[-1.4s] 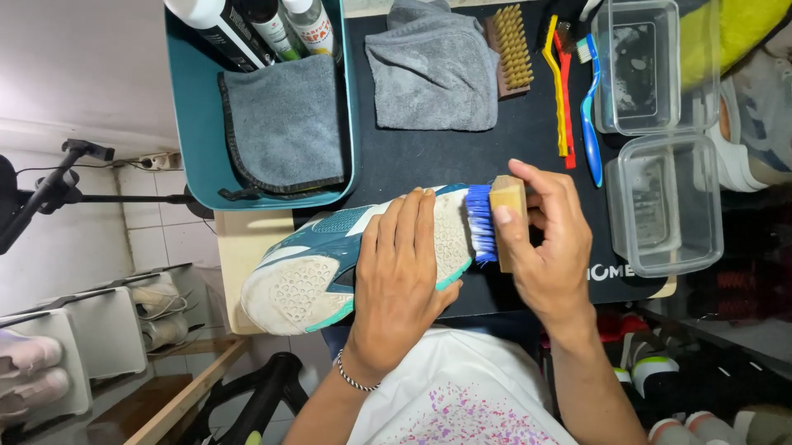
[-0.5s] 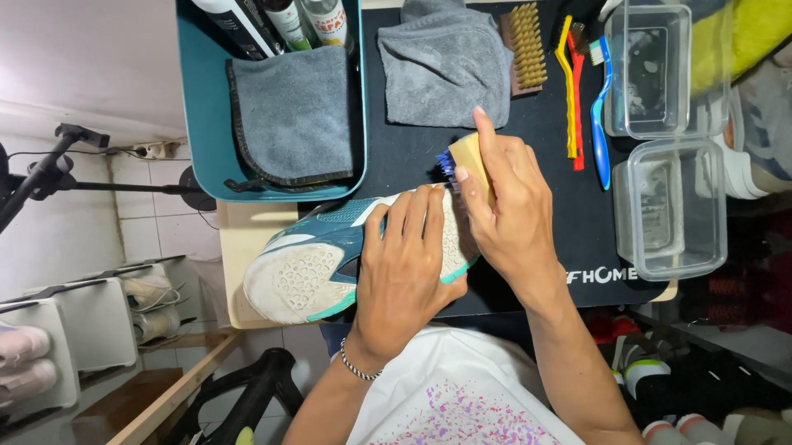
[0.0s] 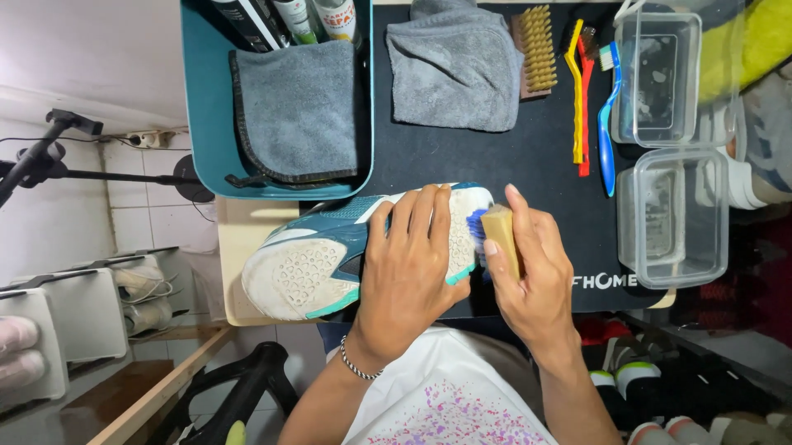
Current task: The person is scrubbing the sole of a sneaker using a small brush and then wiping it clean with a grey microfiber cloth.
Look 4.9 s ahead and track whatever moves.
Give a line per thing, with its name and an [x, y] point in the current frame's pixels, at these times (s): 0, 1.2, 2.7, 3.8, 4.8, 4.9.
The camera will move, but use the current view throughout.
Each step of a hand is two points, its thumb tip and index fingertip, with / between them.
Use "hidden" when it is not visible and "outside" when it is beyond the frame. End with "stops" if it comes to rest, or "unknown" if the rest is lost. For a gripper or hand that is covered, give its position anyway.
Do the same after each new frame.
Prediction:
wooden brush with blue bristles: [495, 241] [498, 247] [524, 225] [514, 243] [503, 230] [503, 243]
right hand: [495, 243]/[512, 192] [495, 250]/[505, 201] [524, 214]/[532, 163] [514, 237]/[526, 189] [503, 225]/[519, 178] [502, 240]/[514, 194]

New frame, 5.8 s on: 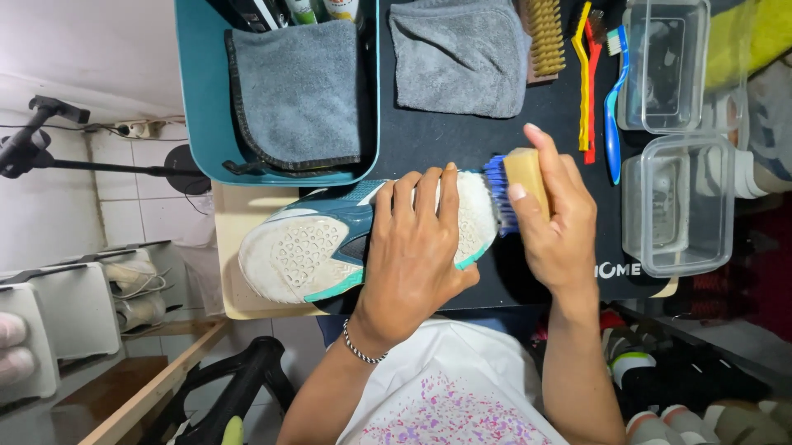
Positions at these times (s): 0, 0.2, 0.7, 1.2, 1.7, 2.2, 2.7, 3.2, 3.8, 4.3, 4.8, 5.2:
wooden brush with blue bristles: [517, 190] [505, 216] [492, 196] [512, 190] [532, 208] [511, 223] [503, 217] [509, 200] [504, 207] [495, 184] [521, 174] [517, 220]
right hand: [517, 183]/[530, 128] [504, 213]/[511, 166] [491, 195]/[496, 144] [514, 182]/[524, 128] [540, 205]/[549, 142] [513, 223]/[522, 173] [504, 217]/[509, 167] [509, 197]/[519, 145] [506, 205]/[514, 155] [495, 184]/[501, 128] [528, 169]/[540, 111] [520, 214]/[530, 163]

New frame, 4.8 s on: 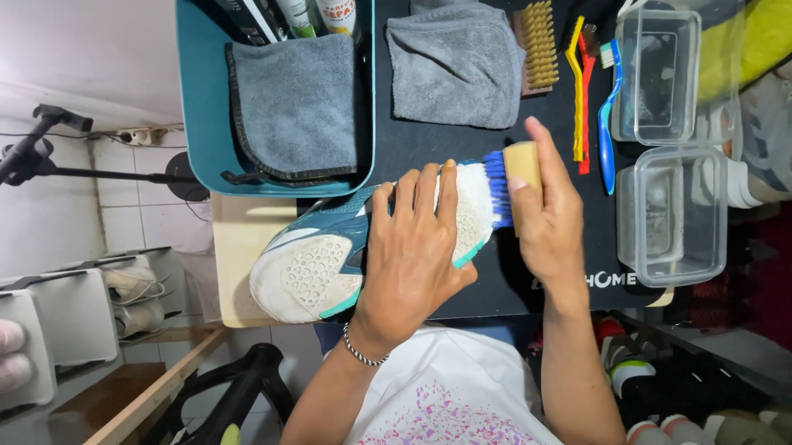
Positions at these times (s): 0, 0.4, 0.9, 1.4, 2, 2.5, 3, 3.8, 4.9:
wooden brush with blue bristles: [515, 184] [510, 230] [501, 225] [502, 194] [499, 210] [493, 197] [525, 217] [509, 205] [518, 249]
left hand: [467, 260]/[450, 164] [468, 259]/[448, 168] [468, 262]/[448, 168] [469, 260]/[449, 167] [465, 260]/[450, 166] [470, 258]/[450, 165] [452, 280]/[427, 187] [457, 271]/[431, 176] [456, 260]/[436, 177]
right hand: [521, 180]/[533, 123] [513, 224]/[523, 174] [501, 226]/[505, 176] [502, 191]/[506, 140] [499, 211]/[505, 160] [491, 196]/[496, 143] [531, 209]/[535, 150] [511, 196]/[509, 147] [527, 238]/[530, 197]

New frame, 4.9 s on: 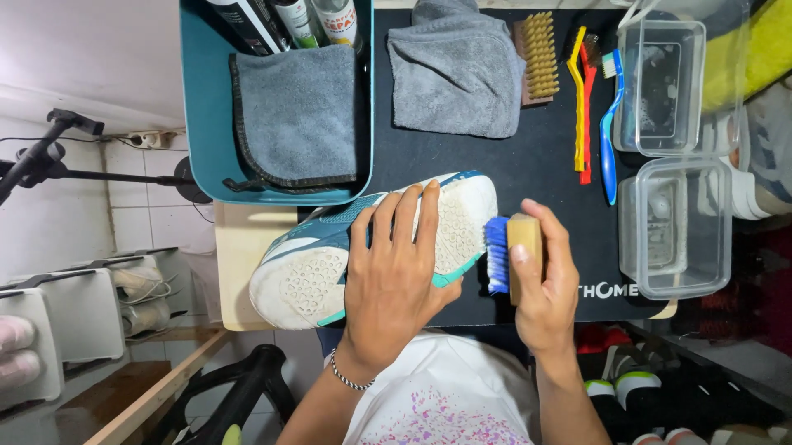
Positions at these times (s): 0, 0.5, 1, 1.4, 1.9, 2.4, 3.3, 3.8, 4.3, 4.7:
wooden brush with blue bristles: [515, 257] [501, 264] [509, 211] [514, 217] [516, 243] [513, 257] [520, 205] [501, 209] [521, 246] [499, 218]
right hand: [524, 247]/[528, 205] [504, 259]/[508, 217] [510, 201]/[518, 161] [519, 205]/[530, 161] [525, 233]/[533, 192] [521, 246]/[529, 207] [528, 193]/[534, 151] [494, 211]/[499, 165] [514, 249]/[512, 212] [493, 220]/[492, 182]

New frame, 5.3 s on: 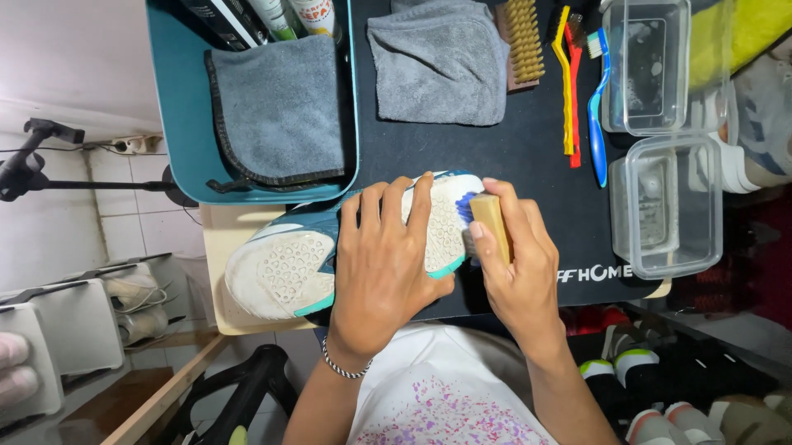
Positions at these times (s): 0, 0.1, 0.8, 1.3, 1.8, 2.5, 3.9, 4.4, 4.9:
wooden brush with blue bristles: [484, 229] [489, 246] [488, 255] [498, 258] [504, 248] [490, 235] [513, 239] [500, 264] [491, 255]
left hand: [440, 267]/[427, 177] [446, 270]/[426, 180] [451, 270]/[426, 181] [451, 268]/[427, 180] [450, 267]/[430, 188] [453, 275]/[427, 194] [449, 269]/[425, 180] stops
right hand: [481, 226]/[487, 185] [483, 246]/[486, 209] [486, 257]/[487, 215] [498, 253]/[509, 215] [507, 239]/[517, 202] [485, 235]/[489, 188] [515, 229]/[525, 189] [496, 260]/[507, 222] [488, 253]/[500, 213]

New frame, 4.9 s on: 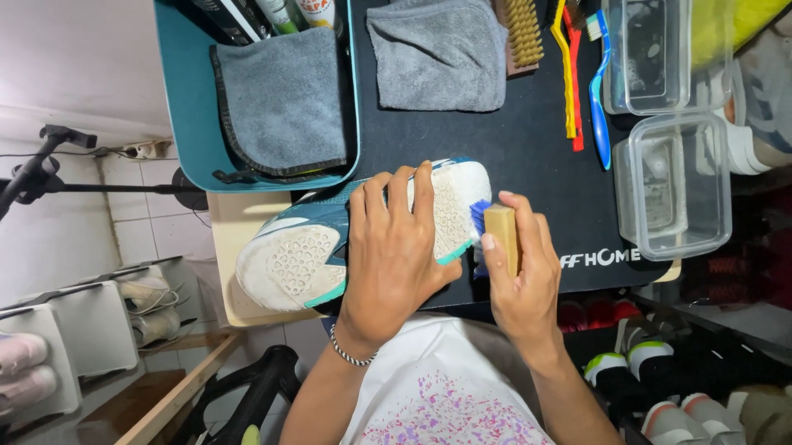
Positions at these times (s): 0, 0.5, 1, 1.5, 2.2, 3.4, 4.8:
wooden brush with blue bristles: [495, 239] [492, 211] [496, 187] [513, 228] [524, 205] [492, 202] [500, 213]
right hand: [492, 236]/[503, 197] [489, 206]/[499, 164] [496, 175]/[505, 133] [514, 222]/[528, 179] [526, 201]/[542, 159] [486, 196]/[491, 156] [498, 204]/[507, 167]

